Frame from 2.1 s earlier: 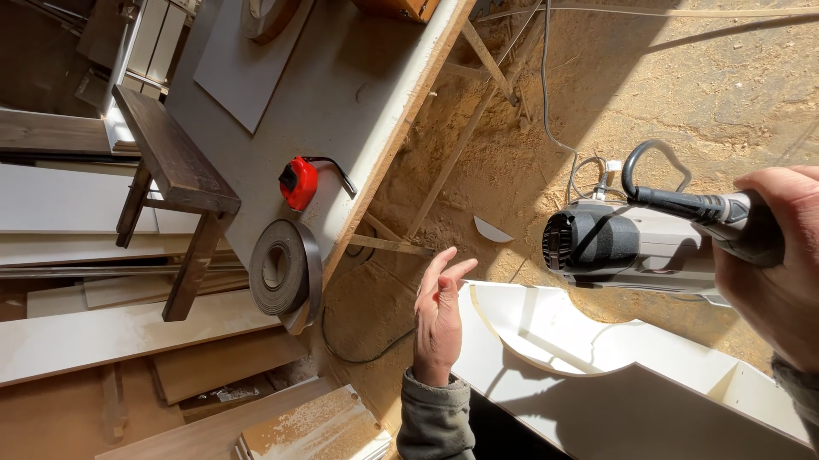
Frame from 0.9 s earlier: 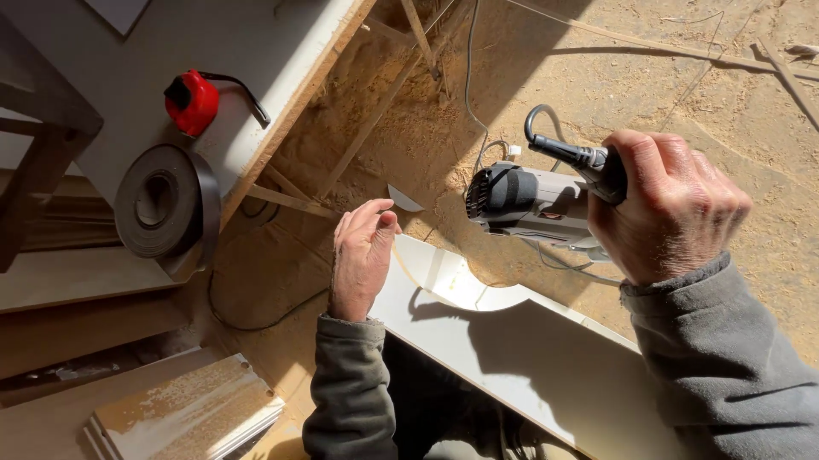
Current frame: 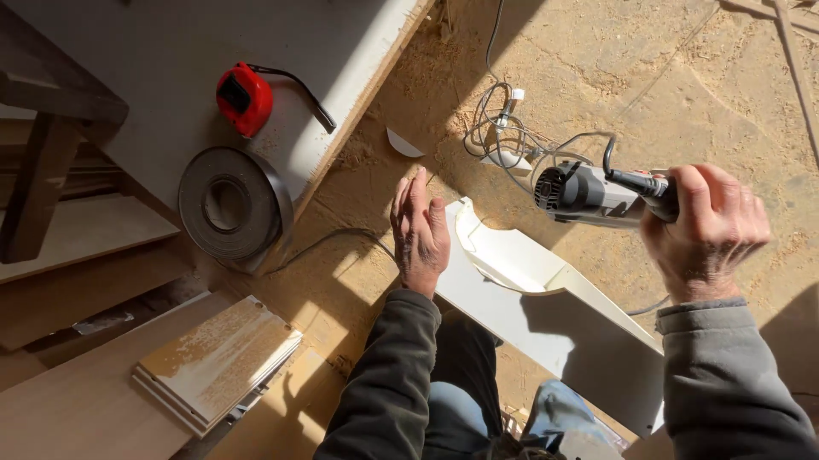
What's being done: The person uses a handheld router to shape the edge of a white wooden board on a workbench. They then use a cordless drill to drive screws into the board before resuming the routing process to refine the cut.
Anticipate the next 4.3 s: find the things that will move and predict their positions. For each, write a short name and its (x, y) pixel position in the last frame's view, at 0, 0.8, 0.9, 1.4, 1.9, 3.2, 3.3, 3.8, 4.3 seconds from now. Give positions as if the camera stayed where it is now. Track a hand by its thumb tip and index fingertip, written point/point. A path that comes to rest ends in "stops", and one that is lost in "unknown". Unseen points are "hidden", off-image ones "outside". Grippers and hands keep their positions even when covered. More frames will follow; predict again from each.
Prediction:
grey and black handheld router: (595, 195) outside outside outside outside outside outside outside outside
left hand: (437, 209)/(421, 179) (581, 326)/(518, 309) (623, 341)/(548, 329) (685, 390)/(591, 350) (607, 367)/(571, 338) (619, 377)/(579, 349) (619, 383)/(577, 350) (626, 395)/(585, 360) (626, 413)/(581, 365)
right hand: (677, 197)/(675, 195) outside outside outside outside (365, 23)/(352, 29) (347, 20)/(334, 28) outside/(325, 14) (568, 231)/(570, 210)

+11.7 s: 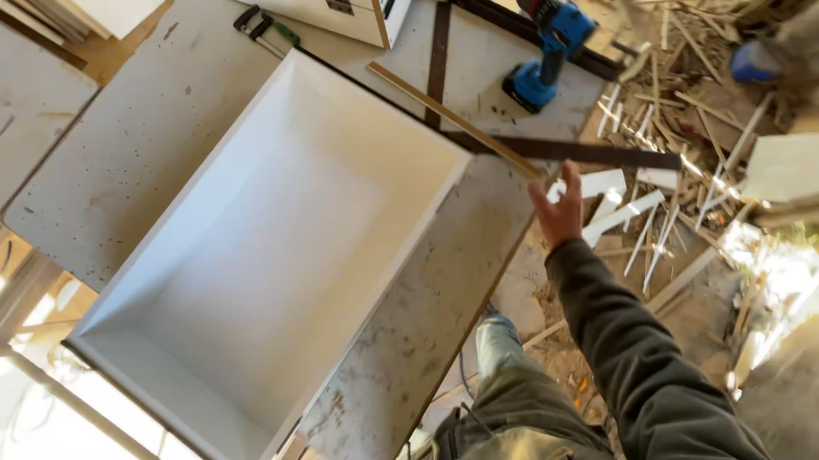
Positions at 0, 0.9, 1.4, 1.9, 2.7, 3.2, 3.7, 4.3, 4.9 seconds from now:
blue cordless drill: (550, 51) outside outside outside outside outside outside outside outside
right hand: (534, 191)/(570, 167) outside/(344, 441) outside outside outside outside outside outside outside

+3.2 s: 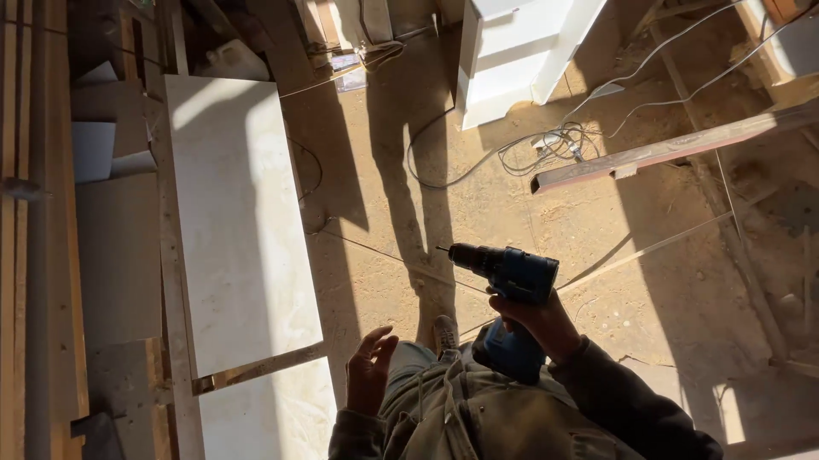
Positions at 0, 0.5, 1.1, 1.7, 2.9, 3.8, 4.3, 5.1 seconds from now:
blue cordless drill: (514, 294) (474, 104) outside outside (591, 7) outside outside outside
left hand: (395, 345)/(392, 333) (359, 113)/(362, 113) outside outside outside outside outside outside
right hand: (495, 307)/(494, 287) (451, 95)/(458, 89) outside outside outside outside outside outside

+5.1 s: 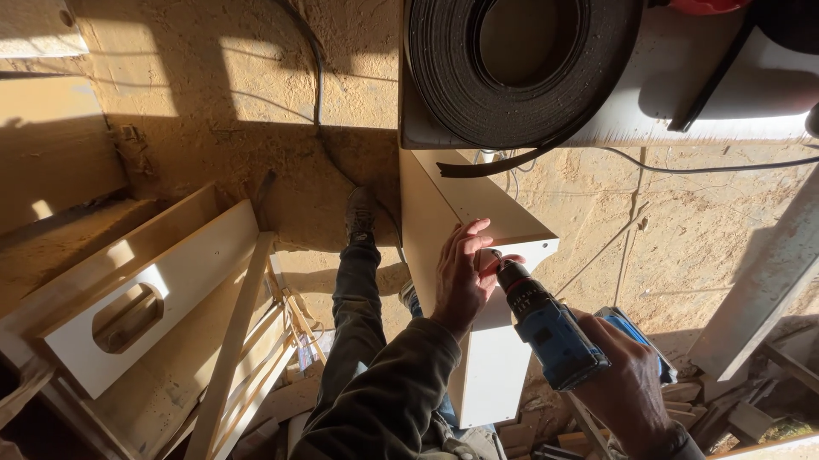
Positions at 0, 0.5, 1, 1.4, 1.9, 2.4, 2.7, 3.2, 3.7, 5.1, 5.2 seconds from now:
grey and black handheld router: (791, 26) (791, 26) (791, 26) (791, 26) (791, 26) outside outside outside (579, 345) (611, 299) (614, 293)
blue cordless drill: (561, 339) (579, 409) (694, 418) outside outside outside stops
left hand: (500, 266)/(488, 241) (543, 251)/(508, 234) (529, 264)/(507, 235) (407, 277)/(390, 255) (347, 274)/(333, 260) (412, 280)/(403, 265) (420, 294)/(409, 278) outside/(812, 290) (564, 359)/(571, 315) (554, 275)/(547, 251) (551, 277)/(548, 252)
right hand: (556, 357)/(562, 319) (575, 421)/(597, 382) (665, 456)/(734, 413) unknown

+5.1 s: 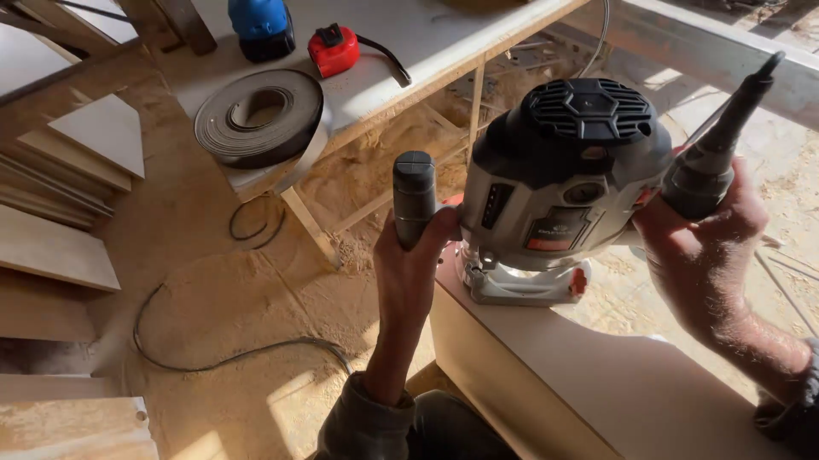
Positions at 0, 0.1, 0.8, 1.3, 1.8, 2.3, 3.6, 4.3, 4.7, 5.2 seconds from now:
grey and black handheld router: (557, 192) (549, 189) (530, 182) stops
left hand: (446, 211)/(439, 214) (441, 212)/(439, 213) (427, 216)/(424, 216) (427, 215)/(432, 222) (433, 219)/(434, 225) (430, 222)/(432, 220) (429, 226)/(429, 225) (429, 223)/(429, 222) stops
right hand: (648, 193)/(674, 161) (643, 193)/(664, 171) (622, 174)/(642, 144) (616, 163)/(631, 144) (618, 145)/(632, 133) (618, 150)/(629, 135) (609, 155)/(622, 136) (611, 159)/(626, 141) stops

